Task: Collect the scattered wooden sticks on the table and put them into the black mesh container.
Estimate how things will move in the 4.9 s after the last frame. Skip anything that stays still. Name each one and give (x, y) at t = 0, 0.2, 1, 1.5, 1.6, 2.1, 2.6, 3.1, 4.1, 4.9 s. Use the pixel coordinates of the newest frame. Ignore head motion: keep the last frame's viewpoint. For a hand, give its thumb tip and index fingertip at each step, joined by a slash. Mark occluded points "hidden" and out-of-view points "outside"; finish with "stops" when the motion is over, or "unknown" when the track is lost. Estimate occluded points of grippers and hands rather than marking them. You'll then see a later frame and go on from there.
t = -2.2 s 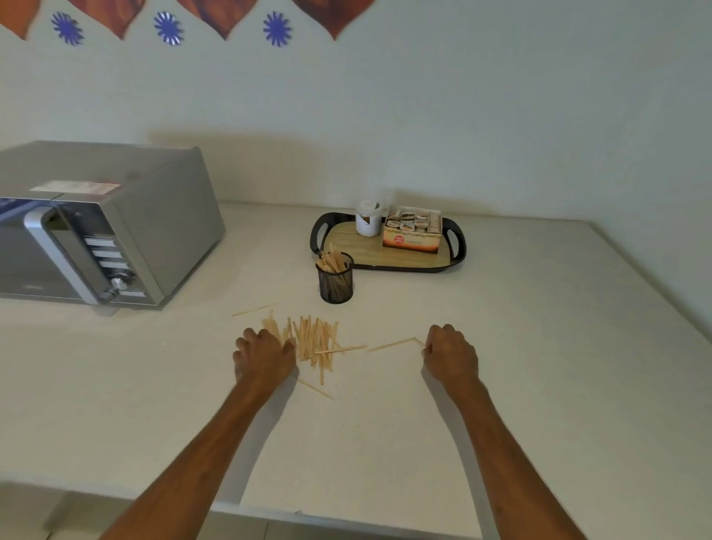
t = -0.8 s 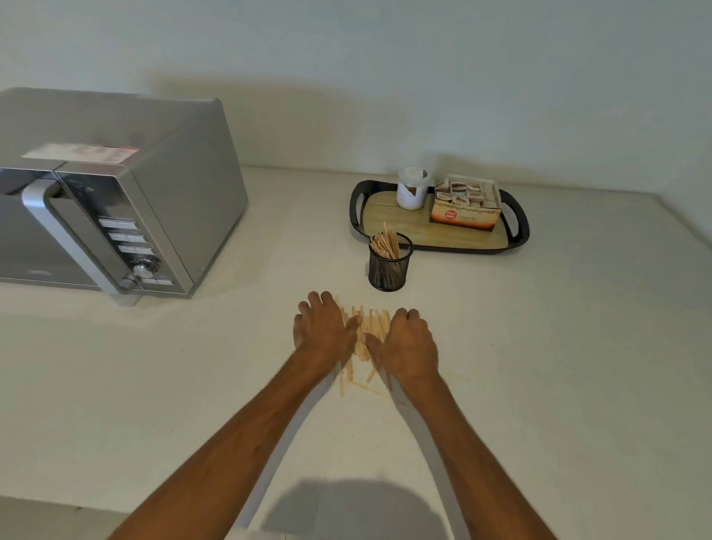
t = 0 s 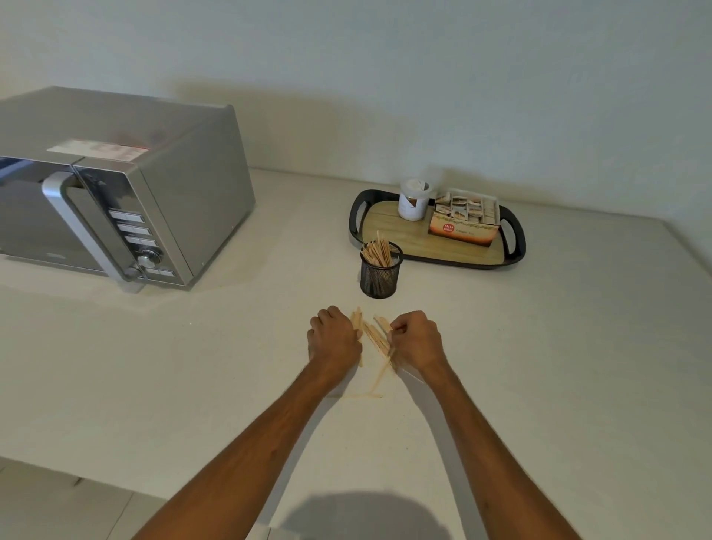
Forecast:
bunch of wooden sticks: (369, 334) (366, 328) (375, 308) (392, 266) (395, 262) (403, 231) (391, 232) (391, 246) (367, 343) (365, 340)
left hand: (358, 330)/(334, 318) (351, 331)/(333, 319) (354, 278)/(356, 282) (361, 233)/(367, 234) (367, 227)/(372, 226) (384, 199)/(388, 198) (383, 207)/(388, 206) (388, 211)/(387, 204) (323, 328)/(307, 330) (336, 340)/(320, 339)
right hand: (396, 332)/(395, 327) (375, 333)/(386, 337) (399, 301)/(393, 300) (423, 263)/(419, 265) (423, 259)/(418, 262) (430, 224)/(426, 224) (405, 217)/(402, 212) (402, 225)/(397, 224) (415, 336)/(419, 338) (385, 366)/(387, 364)

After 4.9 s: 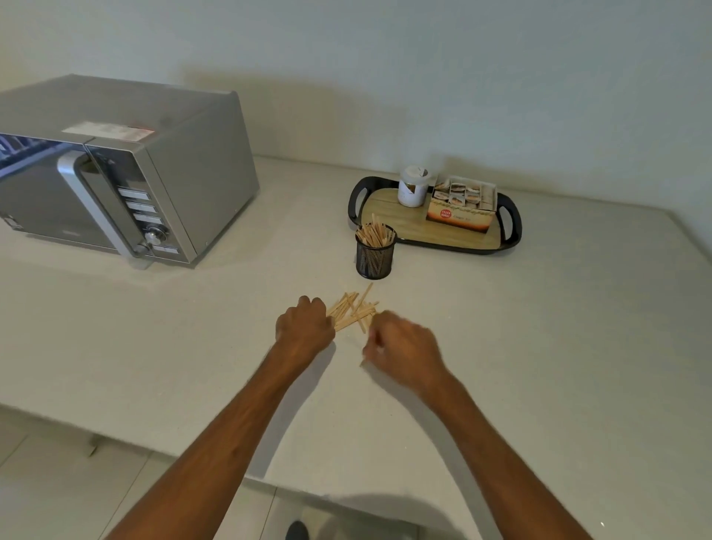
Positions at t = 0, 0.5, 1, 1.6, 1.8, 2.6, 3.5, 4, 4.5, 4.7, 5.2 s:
bunch of wooden sticks: (356, 314) (375, 321) (371, 317) (371, 308) (370, 303) (373, 281) (386, 221) (390, 179) (382, 201) (378, 212) (366, 311)
left hand: (328, 314)/(314, 313) (373, 296)/(339, 288) (352, 299)/(342, 290) (366, 316)/(340, 291) (363, 313)/(345, 301) (361, 280)/(357, 283) (361, 210)/(362, 210) (374, 177)/(374, 177) (376, 201)/(378, 200) (376, 205)/(377, 200) (360, 205)/(368, 195)
right hand: (372, 338)/(375, 337) (383, 328)/(415, 330) (402, 324)/(421, 321) (375, 319)/(398, 309) (381, 314)/(389, 304) (394, 299)/(391, 299) (416, 225)/(411, 224) (412, 180)/(409, 179) (393, 199)/(388, 201) (395, 207)/(390, 205) (394, 213)/(380, 202)

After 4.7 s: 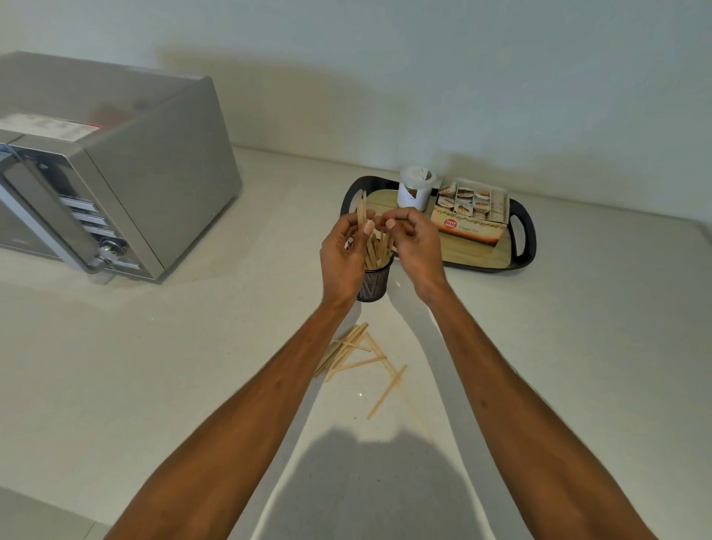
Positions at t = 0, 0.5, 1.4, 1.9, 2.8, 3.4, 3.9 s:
bunch of wooden sticks: (370, 232) (354, 349) (358, 354) (359, 346) (369, 361) (368, 349) (357, 336)
left hand: (369, 224)/(370, 216) (349, 224)/(359, 211) (339, 352)/(320, 345) (346, 354)/(342, 333) (353, 353)/(341, 327) (337, 345)/(333, 329) (351, 339)/(338, 321)
right hand: (391, 225)/(386, 221) (390, 233)/(374, 218) (397, 378)/(411, 375) (372, 343)/(383, 339) (392, 399)/(422, 390) (380, 349)/(412, 345) (377, 349)/(389, 332)

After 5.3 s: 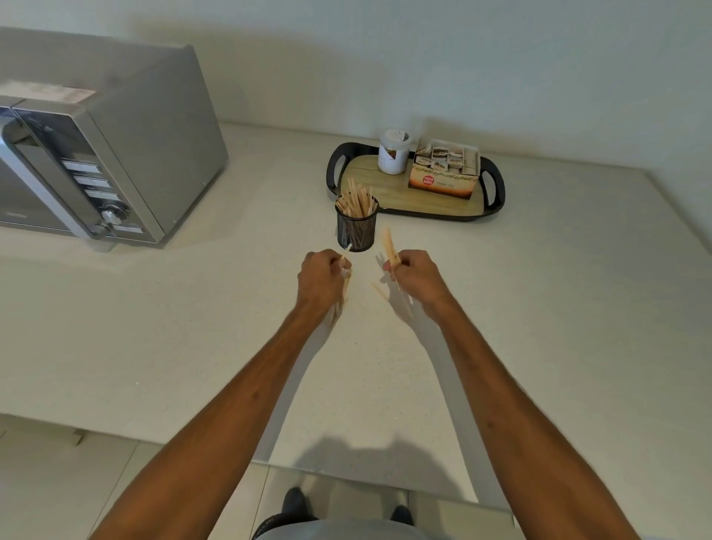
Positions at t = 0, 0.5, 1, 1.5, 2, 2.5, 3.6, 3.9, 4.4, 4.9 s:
bunch of wooden sticks: (373, 256) (380, 229) (378, 145) (374, 164) (371, 179) (363, 197) (344, 299) (344, 299) (348, 287) (349, 287)
left hand: (335, 260)/(340, 264) (333, 213)/(337, 216) (341, 136)/(344, 147) (355, 168)/(355, 171) (352, 171)/(352, 167) (347, 178)/(354, 177) (306, 191)/(308, 182) (331, 255)/(333, 252) (357, 276)/(341, 270) (336, 278)/(327, 272)
right hand: (397, 267)/(387, 269) (410, 230)/(398, 230) (402, 135)/(391, 138) (381, 161)/(372, 162) (377, 164)/(370, 166) (380, 173)/(370, 170) (437, 208)/(423, 195) (434, 259)/(434, 257) (372, 295)/(380, 287) (375, 295)/(378, 300)

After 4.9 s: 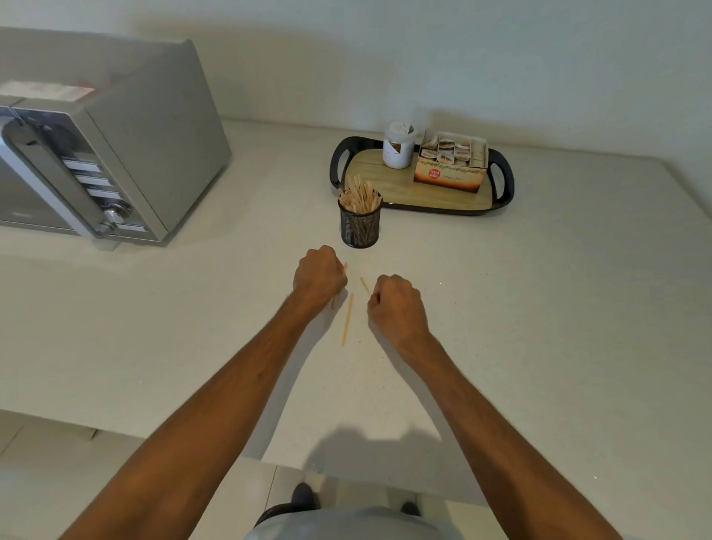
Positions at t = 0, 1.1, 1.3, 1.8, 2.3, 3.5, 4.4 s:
bunch of wooden sticks: (354, 284) (352, 248) (349, 273) (339, 298) hidden (349, 272) (366, 241)
left hand: (340, 275)/(332, 268) (313, 221)/(320, 217) (318, 252)/(320, 251) (311, 289)/(305, 285) (320, 290)/(315, 280) (311, 261)/(318, 257) (344, 226)/(347, 231)
right hand: (380, 292)/(383, 297) (396, 263)/(383, 262) (382, 279)/(372, 283) (361, 301)/(370, 301) (343, 306)/(353, 302) (390, 278)/(378, 281) (387, 242)/(379, 247)

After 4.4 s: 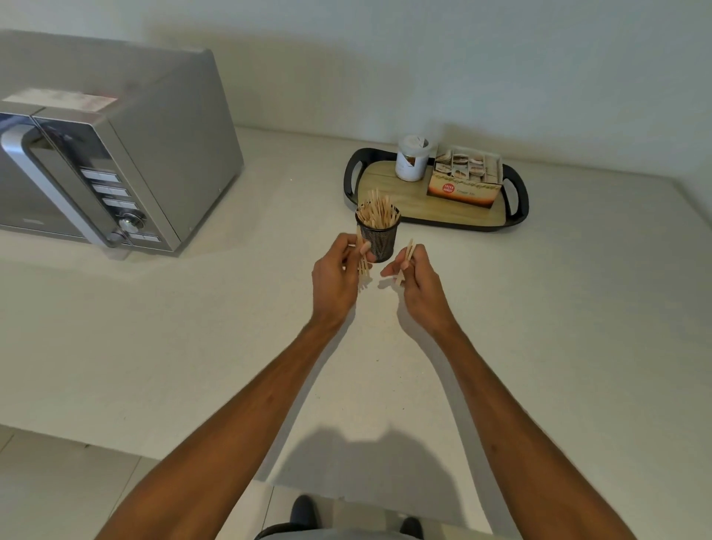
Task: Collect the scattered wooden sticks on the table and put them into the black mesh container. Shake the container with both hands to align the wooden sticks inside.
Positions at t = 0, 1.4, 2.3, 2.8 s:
bunch of wooden sticks: (384, 258) (378, 192) (380, 211) (385, 219)
left hand: (364, 243)/(365, 248) (369, 171)/(379, 176) (361, 170)/(373, 173) (353, 197)/(385, 206)
right hand: (406, 261)/(397, 265) (390, 195)/(384, 194) (414, 199)/(401, 187) (373, 250)/(391, 219)

